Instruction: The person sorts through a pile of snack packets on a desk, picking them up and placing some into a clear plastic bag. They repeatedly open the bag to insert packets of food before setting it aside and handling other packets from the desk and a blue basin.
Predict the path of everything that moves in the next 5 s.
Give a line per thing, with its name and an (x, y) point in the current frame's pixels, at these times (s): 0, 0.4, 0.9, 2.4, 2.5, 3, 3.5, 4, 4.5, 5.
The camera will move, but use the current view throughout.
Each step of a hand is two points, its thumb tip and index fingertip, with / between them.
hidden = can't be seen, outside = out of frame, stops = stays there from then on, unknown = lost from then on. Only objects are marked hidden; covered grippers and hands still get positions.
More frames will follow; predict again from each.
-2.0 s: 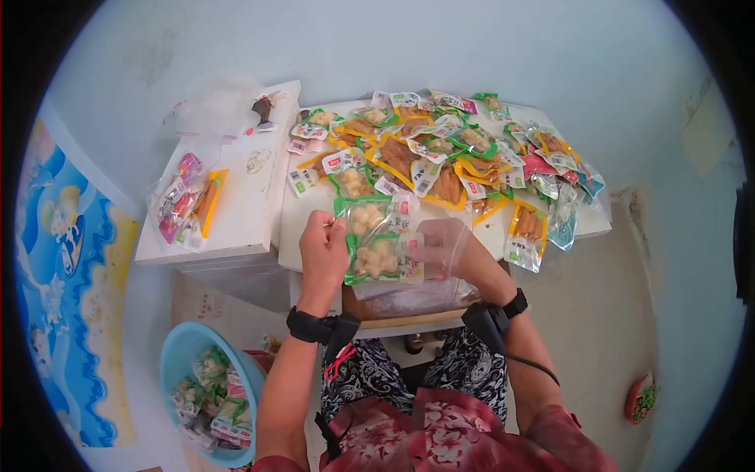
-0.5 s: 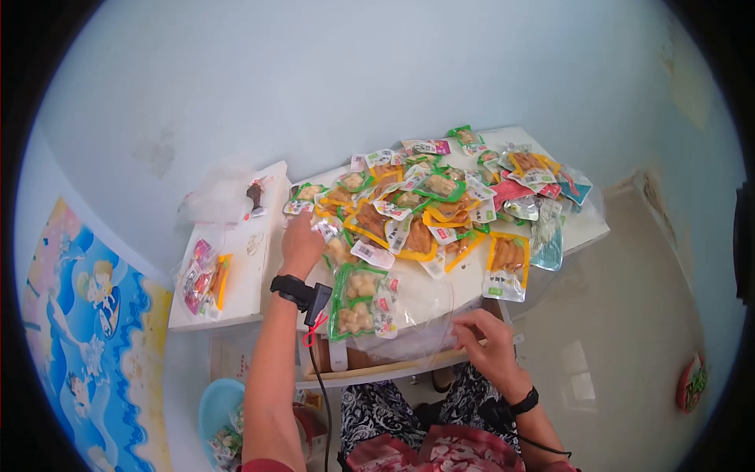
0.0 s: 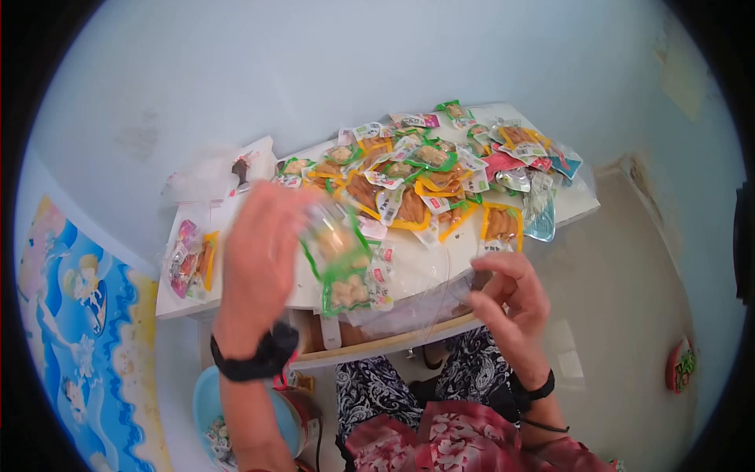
clear zip bag with green snack packets: (368, 278) (368, 278) (368, 278) (368, 264) (368, 263) (366, 258) (370, 254) (367, 252) (369, 250) (360, 254)
green-edged snack packet: (330, 238) (444, 390) (470, 305) (356, 287) (357, 285) hidden hidden hidden hidden hidden
green-edged snack packet: (432, 155) (432, 155) (432, 155) (432, 155) (432, 155) (432, 155) (432, 155) (430, 153) (438, 137) (415, 240)
left hand: (299, 223)/(312, 198) (438, 359)/(446, 331) (416, 307)/(406, 289) (389, 316)/(377, 295) (378, 308)/(360, 281) (379, 302)/(362, 270) (380, 293)/(361, 249) (382, 298)/(362, 253) (385, 301)/(363, 253) (392, 316)/(371, 269)
right hand: (471, 292)/(480, 273) (459, 367)/(457, 348) (508, 313)/(502, 311) (404, 277)/(400, 244) (408, 281)/(401, 250) (436, 280)/(425, 267) (489, 231)/(484, 225) (436, 173)/(439, 155) (462, 146)/(463, 144) (452, 260)/(443, 260)

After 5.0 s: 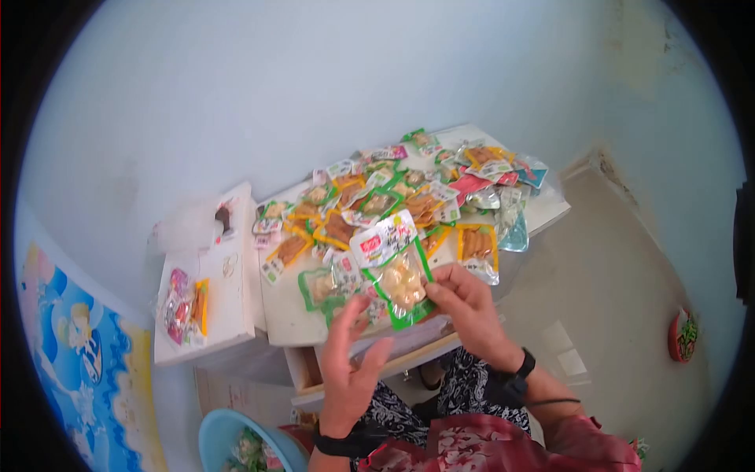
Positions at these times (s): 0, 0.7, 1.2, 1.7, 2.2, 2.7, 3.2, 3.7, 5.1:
clear zip bag with green snack packets: (340, 288) (340, 288) (340, 288) (340, 288) (356, 289) (349, 294) (361, 295) (370, 295) (360, 274)
green-edged snack packet: (395, 269) (429, 383) (461, 281) (410, 293) (365, 310) (329, 318) (342, 316) (352, 317) hidden
left hand: (383, 341)/(358, 300) (428, 405)/(419, 386) (364, 325)/(351, 315) (401, 311)/(386, 298) (400, 312)/(398, 307) (395, 319)/(389, 313) (307, 300)/(292, 285) (329, 313)/(300, 287) (347, 302)/(302, 244)
right hand: (431, 283)/(423, 285) (449, 380)/(439, 371) (488, 277)/(482, 274) (441, 287)/(435, 288) (396, 304)/(387, 298) (367, 309)/(353, 290) (387, 310)/(391, 304) (387, 299)/(379, 296) (380, 246)/(367, 246)

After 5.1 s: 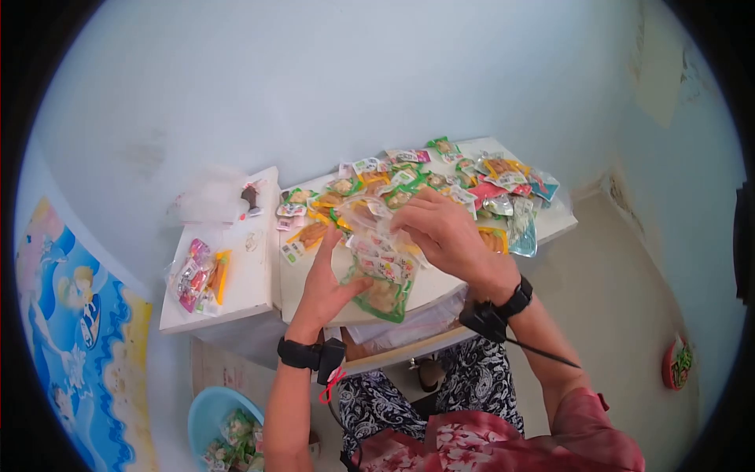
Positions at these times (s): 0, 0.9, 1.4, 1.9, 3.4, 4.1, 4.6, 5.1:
clear zip bag with green snack packets: (380, 262) (385, 264) (366, 261) (364, 265) (364, 265) (370, 274) (367, 278) (374, 283)
left hand: (369, 282)/(332, 225) (385, 269)/(371, 254) (363, 268)/(353, 257) (345, 262)/(340, 242) (303, 239)/(325, 236) (332, 264)/(334, 248) (338, 274)/(348, 271) (333, 283)/(326, 257)
right hand: (411, 228)/(400, 226) (404, 219)/(392, 217) (425, 274)/(417, 225) (388, 253)/(384, 246) (387, 256)/(378, 215) (384, 254)/(384, 250) (398, 259)/(394, 264) (401, 254)/(409, 269)

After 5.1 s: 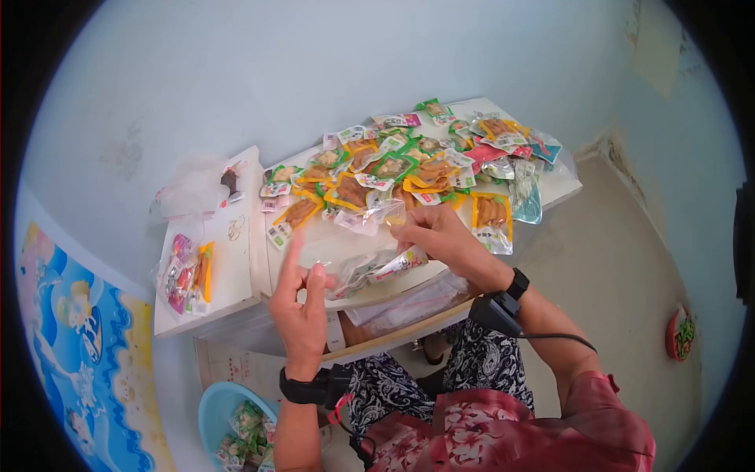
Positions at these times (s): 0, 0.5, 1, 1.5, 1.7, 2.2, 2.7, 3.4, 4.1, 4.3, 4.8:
clear zip bag with green snack packets: (368, 262) (368, 264) (368, 258) (376, 263) (375, 259) (395, 295) (343, 385) (243, 451) (268, 437) stops
left hand: (320, 270)/(310, 241) (352, 299)/(332, 259) (345, 286)/(334, 258) (347, 290)/(345, 271) (334, 290)/(327, 271) (391, 322)/(378, 263) (353, 395)/(348, 377) (241, 455)/(242, 458) (271, 437)/(276, 445) (276, 436)/(281, 439) (293, 453)/(286, 451)
right hand: (394, 230)/(404, 246) (404, 232)/(396, 209) (424, 249)/(397, 234) (399, 286)/(388, 251) (396, 283)/(391, 249) (406, 315)/(394, 281) (366, 388)/(345, 355) (376, 411)/(359, 397) (384, 402)/(372, 392) (382, 399)/(372, 389) (390, 398)/(380, 388)

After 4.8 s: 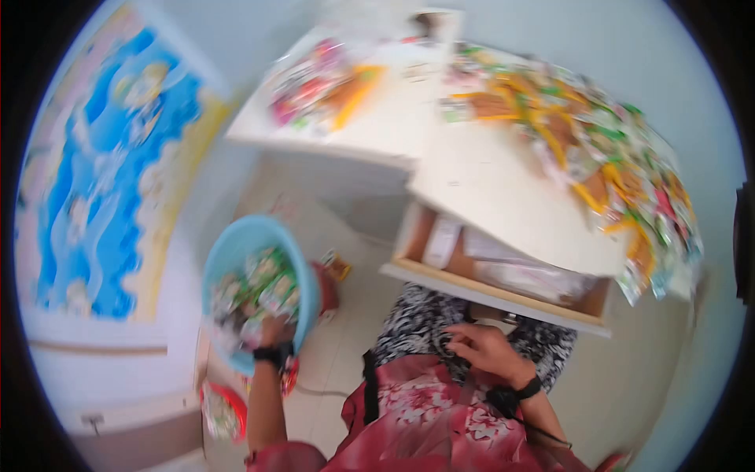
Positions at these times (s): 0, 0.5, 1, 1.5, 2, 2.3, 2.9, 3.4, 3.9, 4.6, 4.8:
empty clear zip bag: hidden hidden hidden hidden hidden (513, 274) (564, 302) (533, 286) (551, 276) (524, 279) (513, 278)
empty clear zip bag: hidden hidden hidden hidden hidden hidden (564, 307) (533, 291) (549, 280) (530, 282) (517, 283)
left hand: (291, 325)/(285, 319) (310, 264)/(302, 257) (502, 292)/(506, 281) (520, 291)/(522, 285) (513, 287)/(518, 280) (511, 285)/(516, 277) (511, 293)/(505, 260) (519, 292)/(522, 272) (531, 301)/(535, 295) (465, 258)/(455, 258) (456, 249)/(447, 249)
right hand: (450, 349)/(445, 331) (470, 364)/(467, 347) (500, 372)/(498, 356) (589, 318)/(592, 315) (547, 297)/(547, 281) (545, 289)/(543, 280) (602, 326)/(594, 329) (558, 316)/(555, 315) (544, 316)/(551, 306) (607, 308)/(599, 313) (574, 308)/(589, 306)

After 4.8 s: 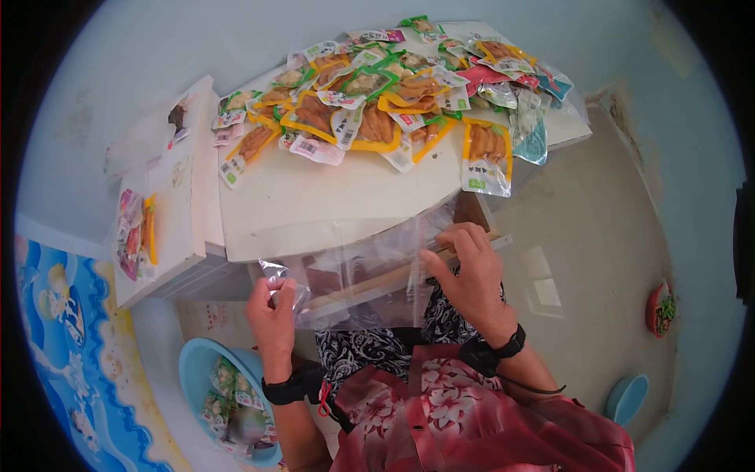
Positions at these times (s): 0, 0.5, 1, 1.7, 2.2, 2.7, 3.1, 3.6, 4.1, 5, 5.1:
empty clear zip bag: (344, 274) (324, 265) (315, 262) (308, 262) (294, 257) (241, 323) (226, 315) (325, 302) (355, 281) (352, 271) (353, 271)
empty clear zip bag: (354, 274) (332, 267) (323, 263) (319, 261) (440, 199) (394, 246) (394, 247) (422, 235) stops
left hand: (290, 283)/(286, 286) (295, 281)/(295, 277) (283, 284)/(276, 280) (345, 292)/(345, 293) (240, 291)/(238, 289) (201, 319)/(204, 311) (177, 328)/(187, 347) (328, 334)/(318, 344) (352, 327)/(349, 319) (349, 325)/(354, 309) (350, 325)/(355, 309)
right hand: (426, 255)/(443, 242) (389, 267)/(402, 265) (370, 272)/(380, 271) (363, 306)/(378, 306) (512, 210)/(514, 210) (406, 258)/(419, 244) (431, 250)/(430, 229) (361, 350)/(361, 340) (381, 318)/(373, 317) (377, 307)/(371, 309) (376, 307)/(372, 308)

